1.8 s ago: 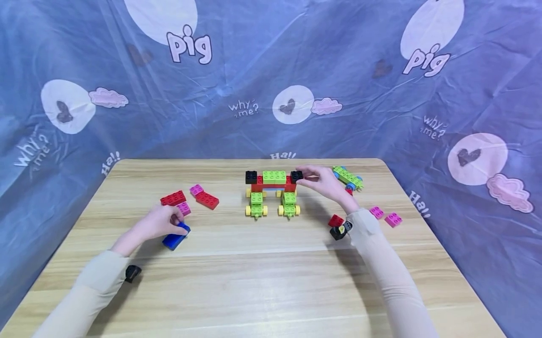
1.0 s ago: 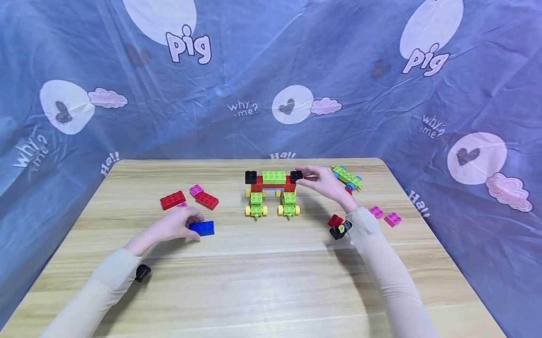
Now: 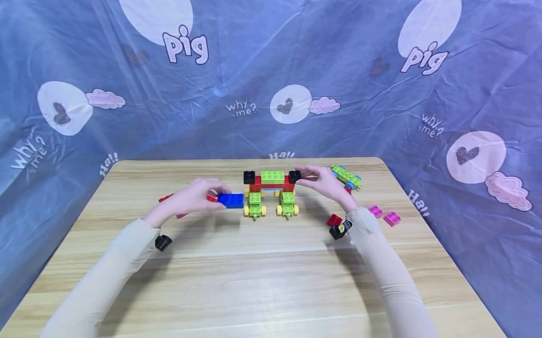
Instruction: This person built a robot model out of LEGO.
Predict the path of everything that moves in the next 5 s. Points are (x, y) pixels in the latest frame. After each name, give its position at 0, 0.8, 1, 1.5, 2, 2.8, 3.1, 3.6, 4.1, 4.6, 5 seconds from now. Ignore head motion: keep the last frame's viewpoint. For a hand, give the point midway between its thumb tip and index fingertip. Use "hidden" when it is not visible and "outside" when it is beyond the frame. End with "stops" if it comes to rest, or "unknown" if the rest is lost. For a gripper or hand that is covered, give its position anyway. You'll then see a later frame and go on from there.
blue rectangular brick: (230, 200) (264, 167) (269, 169) (272, 171) stops
left hand: (231, 203) (266, 168) (271, 168) stops
right hand: (302, 175) (303, 176) (303, 176) (305, 176) (304, 176) (304, 176) (303, 176) (303, 176) (304, 174) (290, 169) (288, 170)

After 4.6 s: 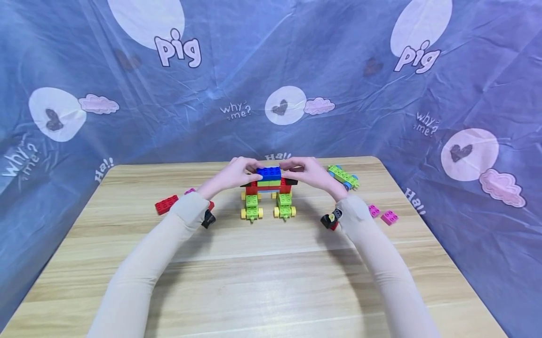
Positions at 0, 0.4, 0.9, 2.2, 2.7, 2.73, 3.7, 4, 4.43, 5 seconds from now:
right hand: (285, 170) (283, 172) (283, 174) (284, 174) (300, 166) (302, 166) (328, 181) (327, 185) (326, 186) (325, 180)

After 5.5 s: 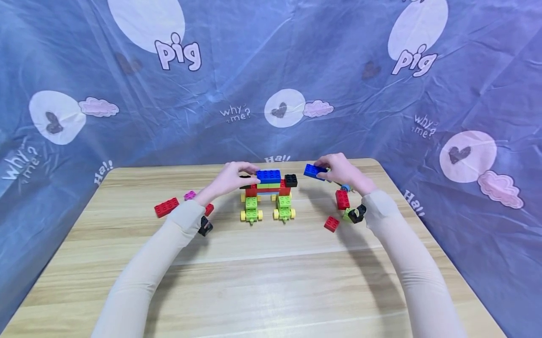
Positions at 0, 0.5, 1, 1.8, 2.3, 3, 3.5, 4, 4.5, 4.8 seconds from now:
blue rectangular brick: (316, 172) (307, 165) (289, 167) (274, 171) (272, 170) stops
right hand: (322, 170) (312, 165) (293, 166) (278, 169) (276, 169) (273, 170) (280, 169) stops

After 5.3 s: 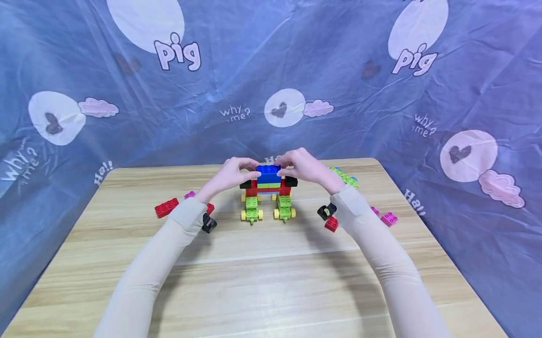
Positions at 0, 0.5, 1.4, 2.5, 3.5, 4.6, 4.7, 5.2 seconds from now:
left hand: (265, 170) (265, 171) (265, 170) (264, 170) (263, 170) (221, 172) (214, 173) (183, 186)

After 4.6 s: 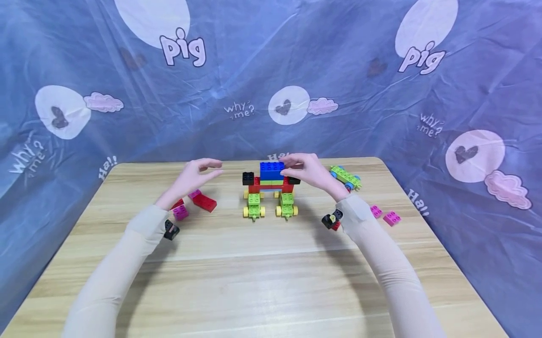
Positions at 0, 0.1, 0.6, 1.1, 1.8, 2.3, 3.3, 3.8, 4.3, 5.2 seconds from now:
red rectangular brick: (174, 205) (174, 205) (174, 205) (171, 202) (172, 200) (172, 190) (227, 166) (251, 162) (259, 163) (261, 164)
left hand: (224, 168) (217, 170) (187, 182) (179, 198) (179, 200) (178, 189) (235, 165) (260, 163) (268, 163) (270, 163)

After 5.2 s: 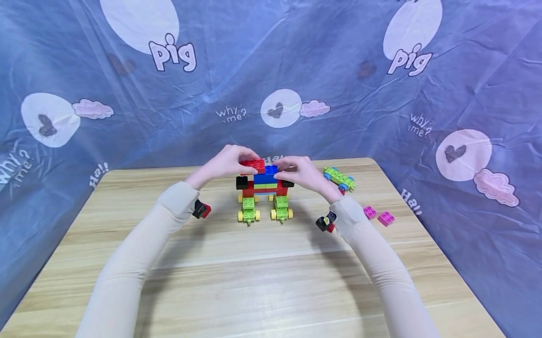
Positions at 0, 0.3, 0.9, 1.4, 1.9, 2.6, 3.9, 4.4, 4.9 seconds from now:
left hand: (263, 166) (263, 167) (264, 166) (265, 167) (266, 166) (258, 165) (249, 167) stops

